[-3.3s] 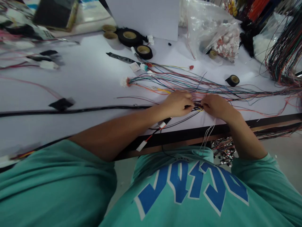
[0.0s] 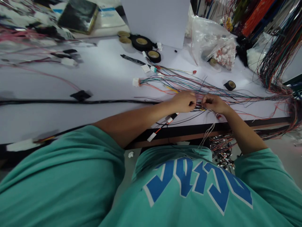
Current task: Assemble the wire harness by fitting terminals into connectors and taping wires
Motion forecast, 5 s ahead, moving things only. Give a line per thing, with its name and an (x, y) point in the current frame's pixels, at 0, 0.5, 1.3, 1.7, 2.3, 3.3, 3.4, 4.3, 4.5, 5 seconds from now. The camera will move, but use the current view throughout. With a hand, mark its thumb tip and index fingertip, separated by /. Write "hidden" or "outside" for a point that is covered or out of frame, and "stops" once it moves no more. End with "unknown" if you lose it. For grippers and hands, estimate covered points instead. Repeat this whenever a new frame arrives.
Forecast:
white multi-pin connector with colored wires: (136, 82) (136, 82) (136, 82) (136, 82) (134, 78) stops
thin pink wire: hidden (203, 96) (213, 105) (219, 83) hidden (147, 82) (146, 82) (147, 84) (147, 84) hidden
left hand: (193, 104)/(192, 108) (193, 103)/(192, 107) (192, 103)/(191, 107) (186, 80)/(192, 81) (140, 86)/(137, 79) (141, 86)/(138, 72) (141, 86)/(138, 72) (140, 87)/(139, 73) stops
right hand: (203, 106)/(204, 105) (205, 98)/(206, 100) (235, 95)/(237, 105) (259, 62)/(257, 66) (129, 76)/(123, 73) (151, 86)/(148, 86) (150, 85)/(149, 88) (150, 86)/(151, 87) (150, 85)/(151, 87) (147, 85)/(144, 88)

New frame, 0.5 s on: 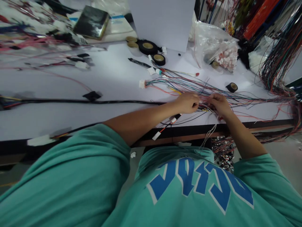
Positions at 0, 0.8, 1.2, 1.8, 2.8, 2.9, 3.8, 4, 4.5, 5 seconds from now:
thin pink wire: (206, 97) (215, 106) (221, 85) hidden (153, 84) (153, 84) (152, 86) (152, 86) hidden hidden
left hand: (196, 105)/(194, 108) (195, 104)/(194, 108) (189, 82)/(195, 83) (146, 87)/(143, 81) (147, 87)/(145, 75) (147, 88)/(145, 75) (147, 89)/(146, 75) (148, 89)/(146, 76) (148, 87)/(146, 77) (148, 88)/(146, 79)
right hand: (207, 99)/(209, 101) (236, 97)/(239, 106) (260, 65)/(258, 69) (137, 78)/(132, 75) (157, 88)/(154, 88) (156, 87)/(155, 89) (155, 87)/(156, 89) (155, 87)/(156, 89) (152, 87)/(149, 90) (153, 87)/(153, 91)

